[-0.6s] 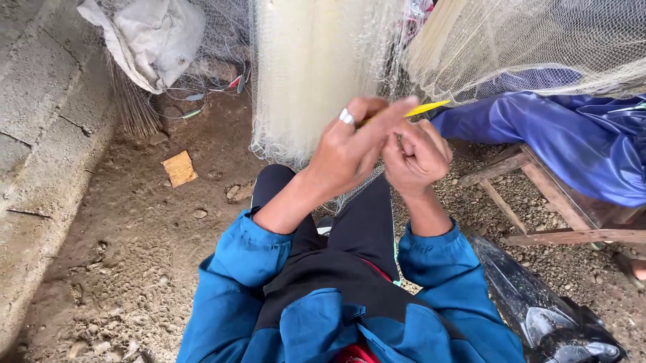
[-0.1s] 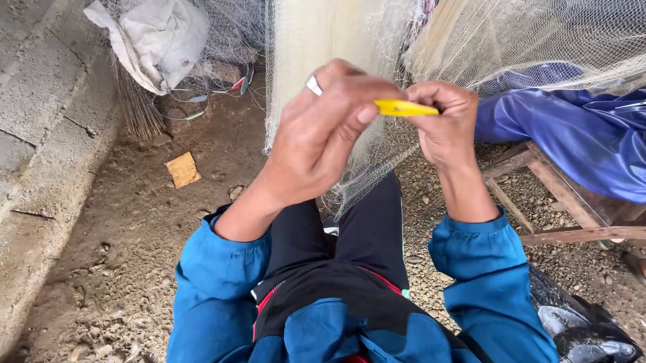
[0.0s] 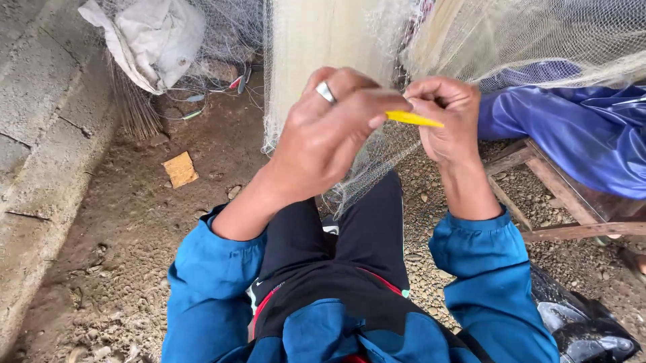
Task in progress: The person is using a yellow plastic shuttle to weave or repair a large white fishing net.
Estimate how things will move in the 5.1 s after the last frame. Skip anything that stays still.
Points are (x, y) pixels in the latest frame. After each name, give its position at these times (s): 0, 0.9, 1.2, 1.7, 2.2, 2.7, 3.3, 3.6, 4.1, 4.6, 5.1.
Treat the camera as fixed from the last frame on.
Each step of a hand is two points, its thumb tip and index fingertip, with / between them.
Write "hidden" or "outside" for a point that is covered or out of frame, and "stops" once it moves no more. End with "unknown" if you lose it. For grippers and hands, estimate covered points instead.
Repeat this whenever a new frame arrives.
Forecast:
yellow plastic netting shuttle: (392, 115) (328, 135) (327, 92) (355, 133) (323, 198) (367, 204) (356, 224) (356, 225) (338, 236) (301, 73) (353, 97)
large white fishing net: (335, 89) (321, 76) (320, 73) (318, 76) (326, 77) (331, 72) (318, 70) (313, 70) (313, 71) (321, 72) (329, 57)
left hand: (372, 108)/(398, 102) (374, 169)/(382, 160) (365, 124)/(370, 106) (365, 177)/(371, 171) (326, 198)/(323, 159) (389, 204)/(401, 183) (367, 225)/(393, 209) (379, 232)/(393, 210) (346, 236)/(370, 214) (300, 78)/(302, 44) (363, 96)/(382, 81)
right hand: (408, 100)/(409, 94) (390, 94)/(394, 95) (384, 95)/(385, 93) (377, 104)/(382, 99) (384, 94)/(389, 85) (381, 97)/(384, 91) (381, 96)/(384, 97) (373, 100)/(375, 102) (393, 93)/(397, 91) (410, 88)/(406, 95) (414, 82)/(399, 88)

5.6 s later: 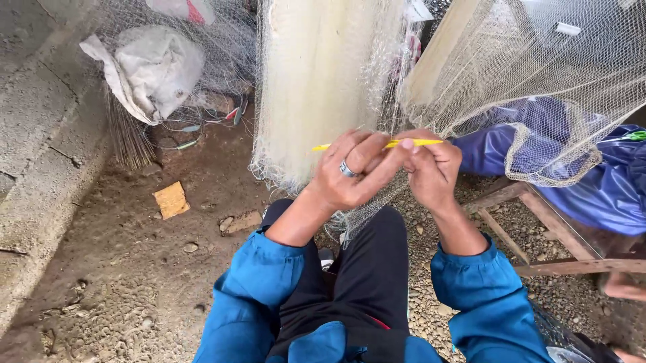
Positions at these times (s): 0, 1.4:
yellow plastic netting shuttle: (378, 145) (349, 238)
left hand: (392, 143)/(406, 147) (349, 230)/(361, 231)
right hand: (413, 142)/(395, 138) (389, 144)/(387, 141)

